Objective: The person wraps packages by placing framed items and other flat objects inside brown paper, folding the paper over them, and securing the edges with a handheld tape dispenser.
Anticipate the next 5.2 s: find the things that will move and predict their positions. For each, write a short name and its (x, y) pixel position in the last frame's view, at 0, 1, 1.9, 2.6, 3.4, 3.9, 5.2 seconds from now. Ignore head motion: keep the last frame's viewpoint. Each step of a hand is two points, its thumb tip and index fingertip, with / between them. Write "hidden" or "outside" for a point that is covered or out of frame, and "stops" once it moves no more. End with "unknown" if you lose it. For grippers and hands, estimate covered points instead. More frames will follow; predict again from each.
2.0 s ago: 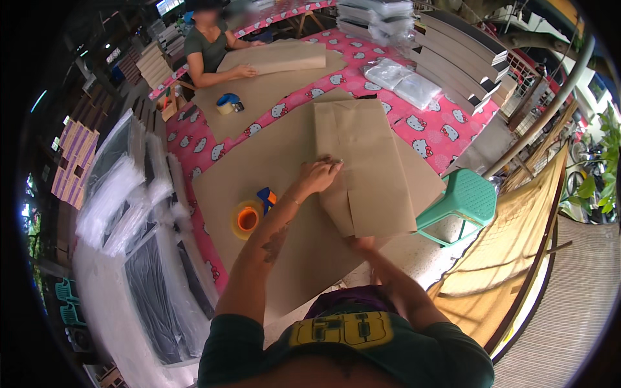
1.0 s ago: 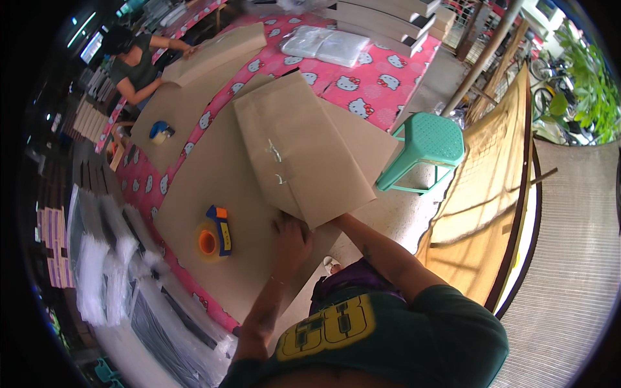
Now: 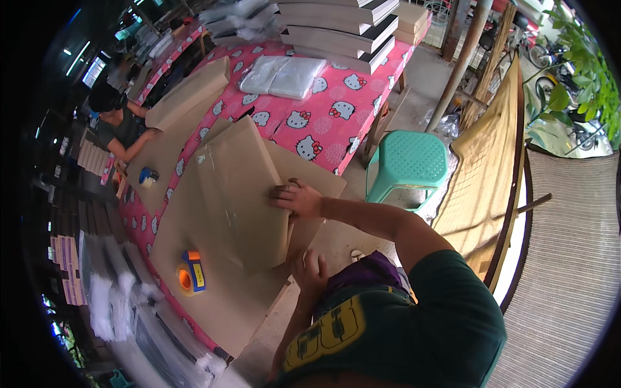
brown paper-wrapped package: (243, 192) (238, 199) (233, 207) (240, 198) (242, 188) (240, 191) (234, 183)
left hand: (312, 251)/(298, 241) (278, 207)/(276, 186) (256, 202)/(250, 186) (275, 270)/(284, 271) (257, 250)/(264, 236) (255, 266)/(257, 245) (248, 236)/(241, 234)
right hand: (291, 222)/(268, 202) (288, 212)/(285, 218) (286, 283)/(291, 288) (235, 240)/(236, 227) (290, 238)/(273, 230) (296, 238)/(278, 228) (270, 228)/(270, 212)

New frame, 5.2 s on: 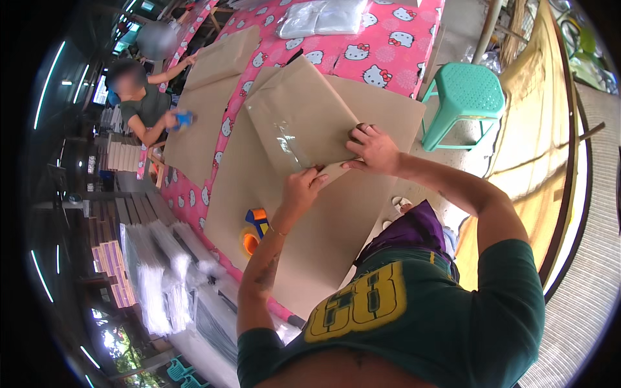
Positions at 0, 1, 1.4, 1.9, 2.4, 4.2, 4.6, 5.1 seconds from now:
brown paper-wrapped package: (303, 118) (308, 125) (305, 114) (306, 129) (300, 132) outside hidden outside
orange and blue tape dispenser: (254, 233) (278, 171) (323, 150) (257, 202) (251, 215) stops
left hand: (326, 176)/(317, 175) (271, 189)/(268, 162) (337, 141)/(337, 127) (259, 192)/(256, 188) (279, 198)/(271, 189) outside outside outside
right hand: (351, 162)/(349, 143) (346, 156)/(373, 122) (344, 158)/(374, 126) (345, 155)/(358, 125) (350, 164)/(357, 128) outside unknown

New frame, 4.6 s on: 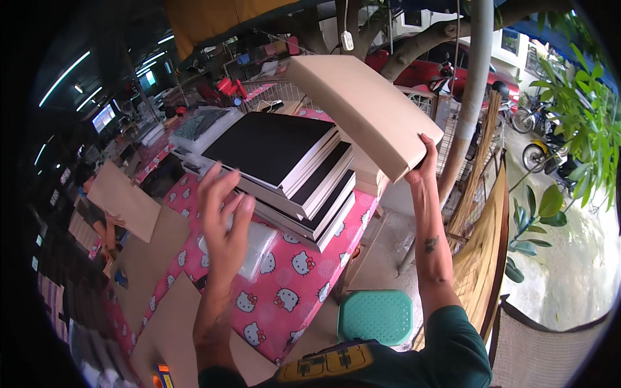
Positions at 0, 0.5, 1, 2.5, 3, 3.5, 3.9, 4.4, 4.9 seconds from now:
brown paper-wrapped package: (367, 109) (362, 134) (360, 140) hidden hidden hidden hidden hidden hidden
left hand: (243, 196)/(232, 172) (219, 247)/(216, 240) (218, 260)/(215, 250) unknown
right hand: (420, 135)/(407, 128) (390, 137)/(385, 138) (381, 138)/(384, 144) (218, 322)/(217, 314) outside outside outside unknown

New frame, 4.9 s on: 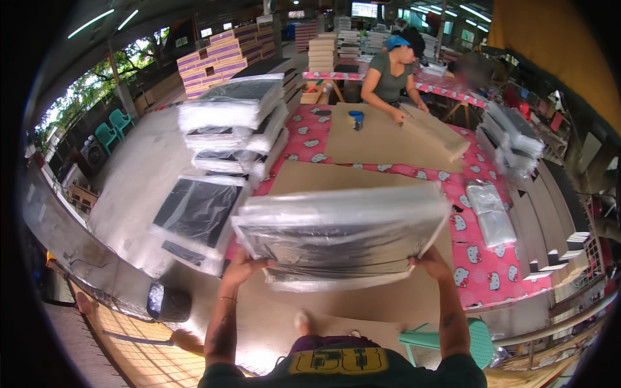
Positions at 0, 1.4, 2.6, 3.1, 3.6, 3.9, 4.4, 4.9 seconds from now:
plastic-wrapped black framed item: (340, 238) (389, 253) (391, 222) (399, 226) (427, 227) (419, 223) (382, 226) (359, 219)
left hand: (272, 263)/(270, 247) (383, 224)/(376, 187) (354, 265)/(351, 237) (360, 264)/(353, 234) (375, 265)/(369, 238) (364, 264)/(354, 240) (353, 251)/(338, 256) (328, 239)/(316, 249)
right hand: (409, 261)/(409, 242) (399, 269)/(407, 221) (361, 231)/(378, 184) (416, 181)/(425, 144) (474, 266)/(490, 259) (434, 270)/(433, 270) (419, 251)/(412, 264) (391, 238)/(387, 250)

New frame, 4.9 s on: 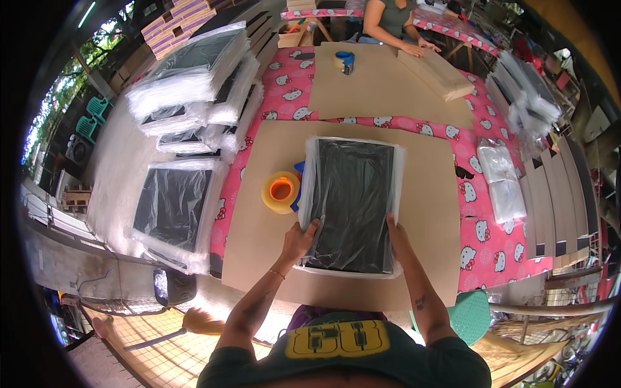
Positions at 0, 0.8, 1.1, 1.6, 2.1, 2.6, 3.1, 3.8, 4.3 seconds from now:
orange and blue tape dispenser: (283, 191) (280, 191) (266, 195) (156, 212) stops
plastic-wrapped black framed item: (351, 206) (327, 222) (327, 222) (327, 222) (327, 222) hidden hidden hidden hidden
brown paper sheet: (344, 213) (344, 213) (340, 223) (320, 224) (353, 219) (346, 213) (347, 205) (363, 217) (369, 211)
left hand: (316, 221)/(304, 228) (295, 201)/(297, 179) (272, 203)/(276, 185) (164, 221)/(158, 206) (223, 247)/(215, 241) (324, 271)/(320, 270) (299, 175)/(303, 177) (348, 180)/(345, 171) (376, 233)/(375, 210)
right hand: (390, 213)/(385, 221) (433, 227)/(445, 220) (455, 235)/(464, 230) (454, 227)/(460, 222) (381, 227)/(390, 205) (360, 236)/(366, 212) (395, 198)/(403, 189) (387, 241)/(403, 237) (379, 232)/(385, 214)

